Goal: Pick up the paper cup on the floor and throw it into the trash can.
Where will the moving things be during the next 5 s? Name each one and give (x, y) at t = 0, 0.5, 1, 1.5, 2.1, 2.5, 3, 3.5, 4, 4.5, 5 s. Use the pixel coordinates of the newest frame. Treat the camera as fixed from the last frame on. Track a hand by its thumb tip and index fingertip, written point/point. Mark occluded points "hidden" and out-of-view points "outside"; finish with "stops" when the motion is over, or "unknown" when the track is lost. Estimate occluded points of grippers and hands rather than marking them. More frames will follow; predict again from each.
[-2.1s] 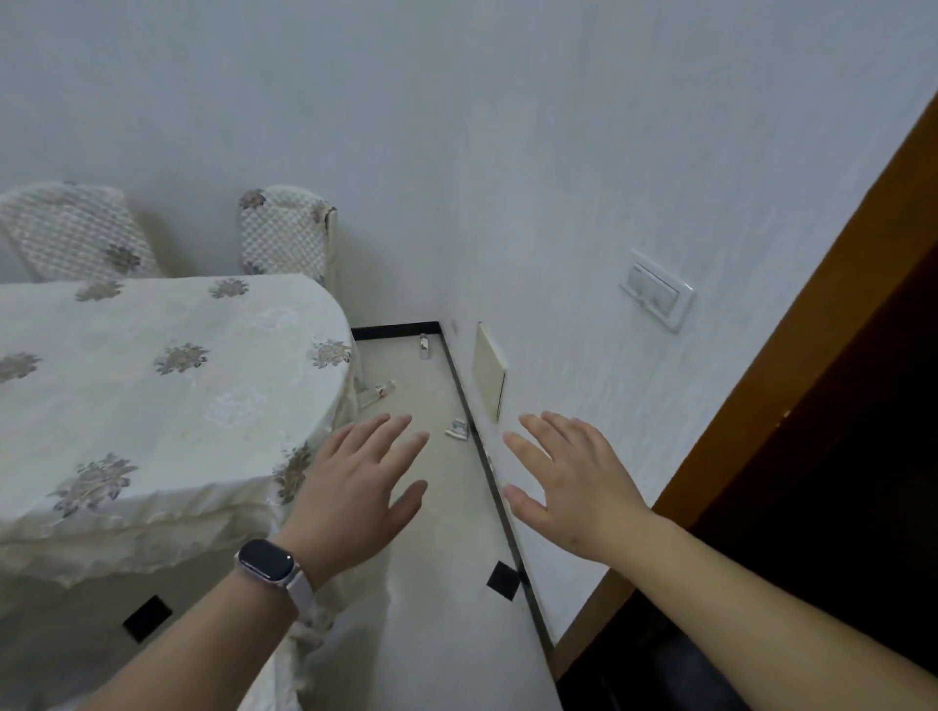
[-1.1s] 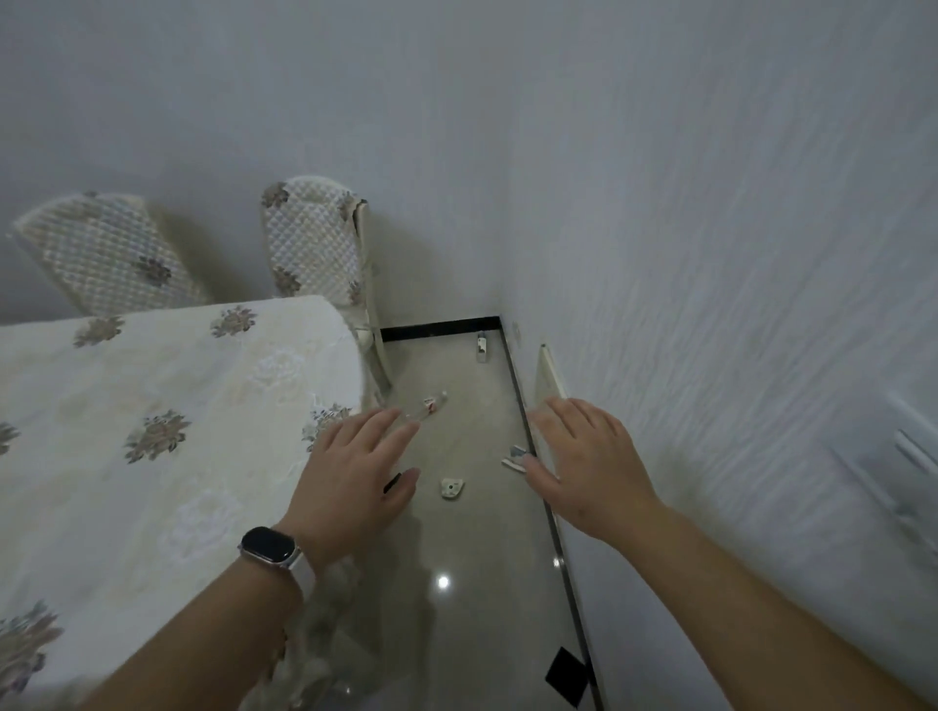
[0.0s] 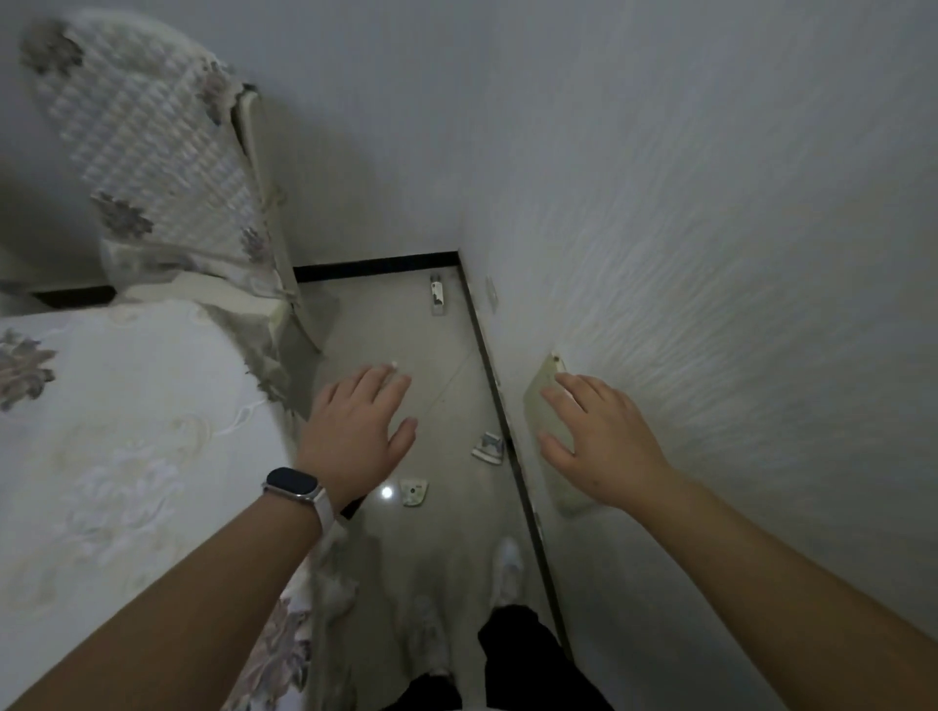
white paper cup with green and purple flowers: (415, 493) (415, 493) (415, 493) (417, 490) (420, 488) (421, 461) (421, 410) (367, 352) (152, 379) outside outside
paper cup with blue pattern and brown stripe: (488, 449) (488, 449) (488, 449) (481, 449) (486, 461) (477, 442) (469, 396) (441, 331) (284, 310) (103, 319) outside
left hand: (410, 420)/(400, 386) (429, 409)/(418, 393) (424, 461)/(414, 449) (425, 494)/(407, 473) (417, 484)/(415, 483) (420, 456)/(416, 458) (416, 408)/(413, 412) (357, 351)/(356, 352) (139, 376)/(126, 376) outside outside
right hand: (545, 435)/(549, 397) (494, 402)/(499, 382) (475, 444)/(479, 428) (474, 453)/(484, 433) (480, 453)/(486, 448) (474, 434)/(477, 430) (474, 396)/(473, 394) (451, 333)/(446, 322) (305, 310)/(283, 300) (127, 313)/(117, 308) outside

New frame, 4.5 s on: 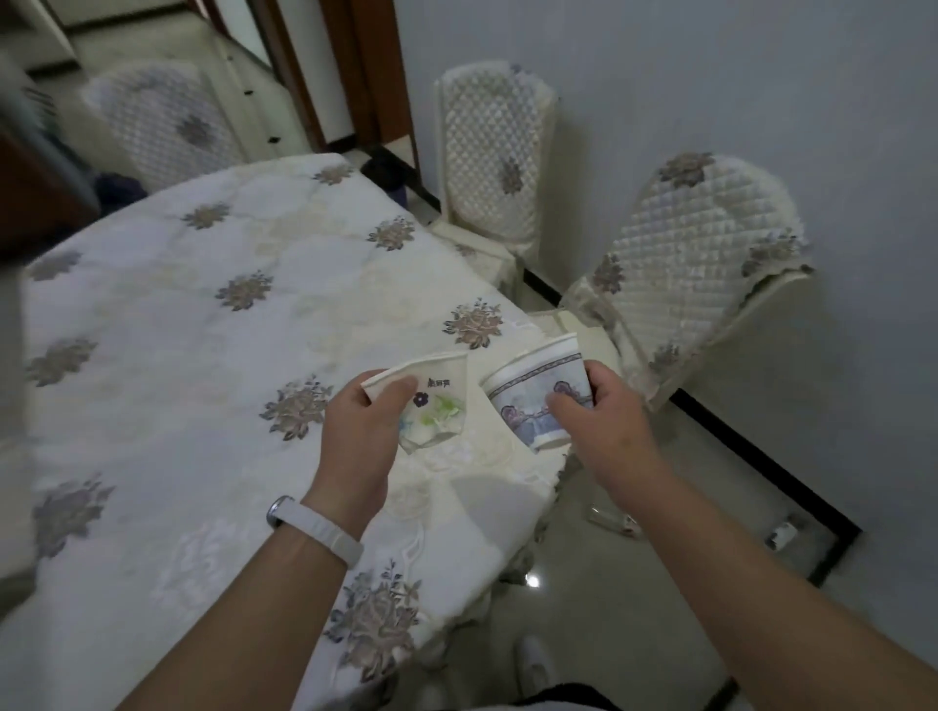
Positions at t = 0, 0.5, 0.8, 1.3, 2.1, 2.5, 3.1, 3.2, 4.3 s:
white paper cup with green and purple flowers: (424, 400) (93, 658) outside outside hidden hidden hidden hidden hidden
paper cup with blue pattern and brown stripe: (539, 391) (247, 512) outside outside hidden hidden hidden hidden hidden
left hand: (409, 378)/(416, 378) (41, 653)/(44, 650) outside outside unknown
right hand: (554, 400)/(552, 393) (275, 505)/(257, 500) outside outside unknown

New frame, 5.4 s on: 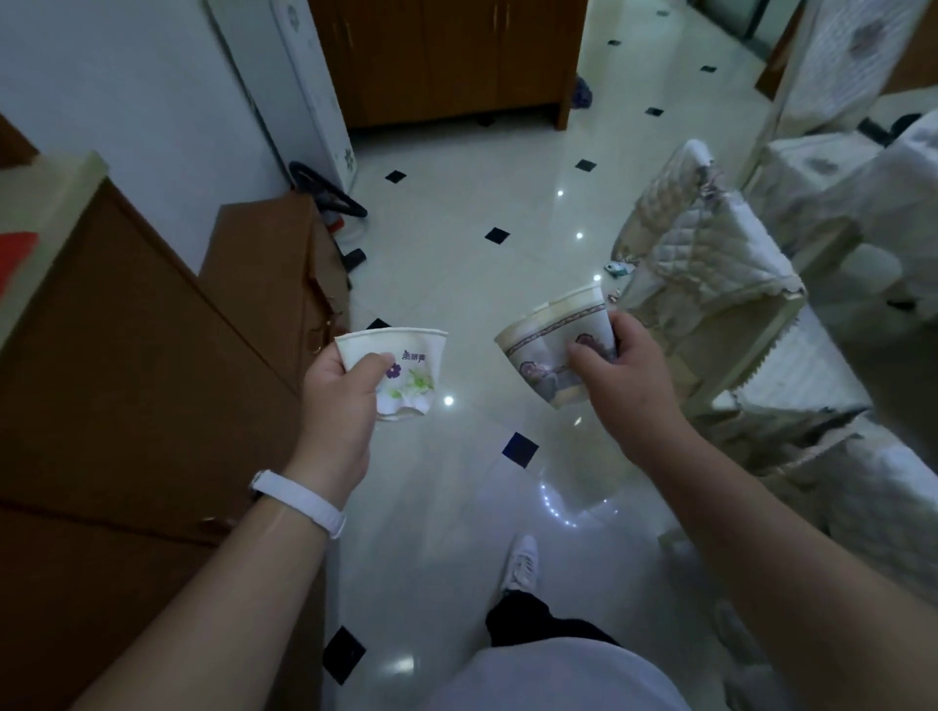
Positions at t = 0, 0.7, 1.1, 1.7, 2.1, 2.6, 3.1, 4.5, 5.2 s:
white paper cup with green and purple flowers: (396, 371) (498, 161) (451, 101) (438, 56) (483, 14) outside outside outside outside
paper cup with blue pattern and brown stripe: (558, 344) (614, 160) (536, 101) (510, 45) (554, 14) outside outside outside outside
left hand: (388, 362)/(390, 345) (494, 153)/(495, 143) (448, 95)/(450, 85) (436, 50)/(436, 42) (481, 10)/(484, 1) outside outside outside outside
right hand: (574, 349)/(573, 342) (626, 166)/(625, 155) (544, 103)/(545, 97) (515, 44)/(518, 40) (560, 15)/(560, 11) outside outside outside outside

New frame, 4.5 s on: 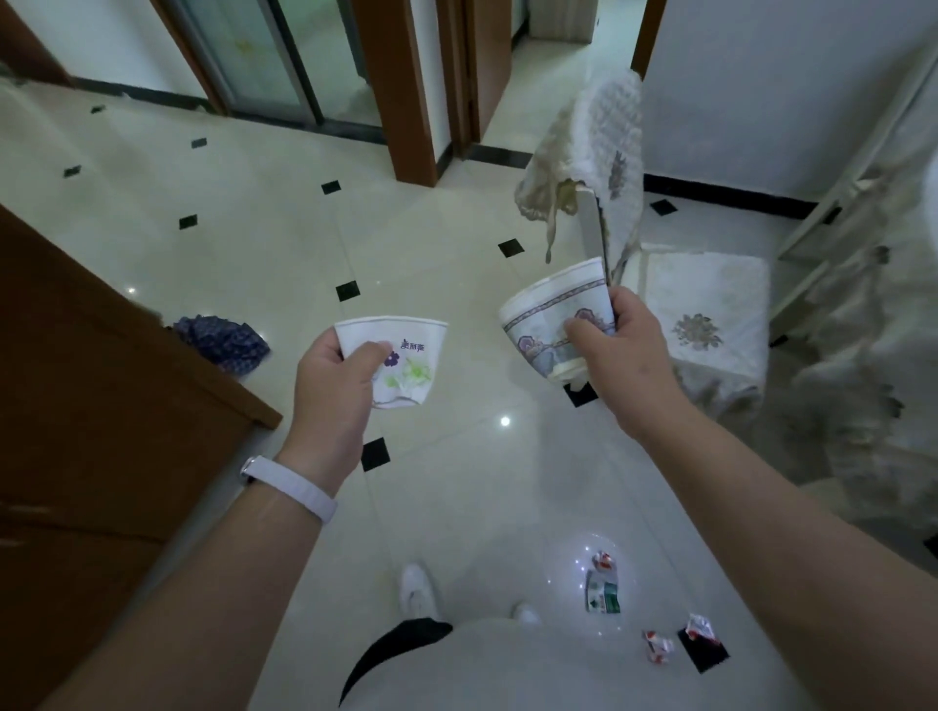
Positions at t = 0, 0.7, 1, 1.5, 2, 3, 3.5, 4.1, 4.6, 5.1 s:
white paper cup with green and purple flowers: (396, 361) (300, 165) (336, 132) (422, 43) (482, 9) outside outside outside outside (617, 96)
paper cup with blue pattern and brown stripe: (558, 320) (424, 171) (461, 139) (517, 77) (560, 48) outside outside outside outside (637, 98)
left hand: (385, 347)/(385, 335) (303, 165)/(302, 158) (340, 134)/(338, 125) (419, 46)/(423, 41) (481, 12)/(484, 2) outside outside outside outside (617, 95)/(620, 95)
right hand: (575, 324)/(576, 316) (419, 160)/(413, 149) (455, 127)/(452, 115) (520, 60)/(521, 56) (563, 35)/(564, 28) outside outside outside outside (639, 101)/(643, 99)

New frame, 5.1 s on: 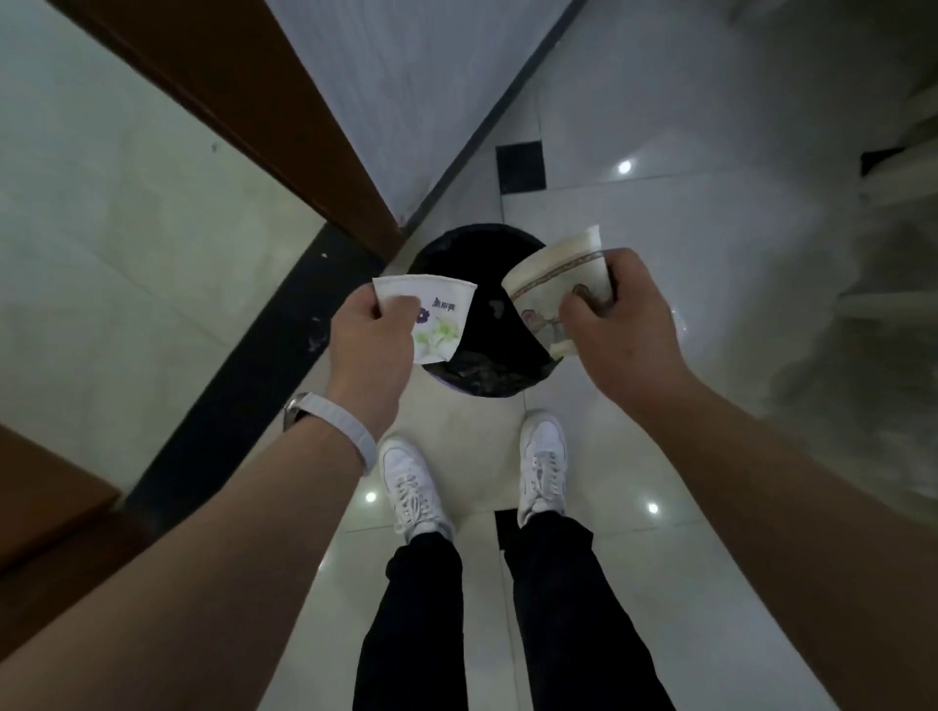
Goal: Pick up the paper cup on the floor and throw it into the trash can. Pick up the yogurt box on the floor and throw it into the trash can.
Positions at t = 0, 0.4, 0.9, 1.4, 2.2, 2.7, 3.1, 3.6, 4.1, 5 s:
white paper cup with green and purple flowers: (428, 317) (475, 324) (502, 332) (502, 332) hidden hidden hidden hidden hidden hidden
paper cup with blue pattern and brown stripe: (558, 290) (520, 308) (486, 301) hidden hidden hidden hidden hidden hidden hidden
left hand: (408, 301)/(419, 293) (458, 317)/(455, 302) (479, 343)/(467, 303) (596, 431)/(596, 303) unknown
right hand: (578, 290)/(581, 272) (520, 322)/(526, 309) (544, 342)/(552, 309) (774, 517)/(764, 414) unknown

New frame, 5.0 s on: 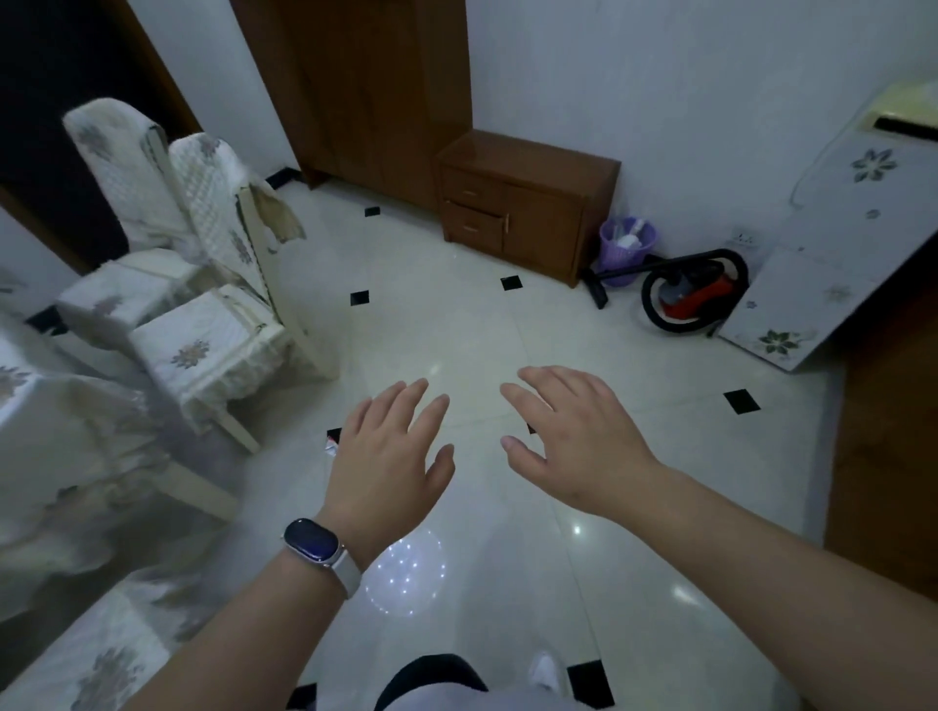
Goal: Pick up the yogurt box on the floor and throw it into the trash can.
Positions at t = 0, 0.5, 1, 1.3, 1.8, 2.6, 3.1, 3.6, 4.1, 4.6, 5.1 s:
left hand: (441, 448)/(431, 406) (435, 302)/(429, 278) (399, 204)/(392, 194) (391, 197)/(380, 190) (385, 183)/(366, 186) (311, 258)/(294, 273) (292, 298)/(279, 315) (340, 404)/(335, 421) (384, 463)/(370, 478) (396, 469)/(378, 483) (372, 476)/(369, 478)
right hand: (513, 437)/(518, 393) (484, 290)/(487, 264) (438, 185)/(440, 169) (426, 174)/(422, 165) (411, 153)/(397, 152) (316, 206)/(298, 211) (288, 262)/(273, 269) (327, 370)/(316, 378) (367, 428)/(356, 439) (372, 437)/(366, 445) (343, 443)/(342, 441)

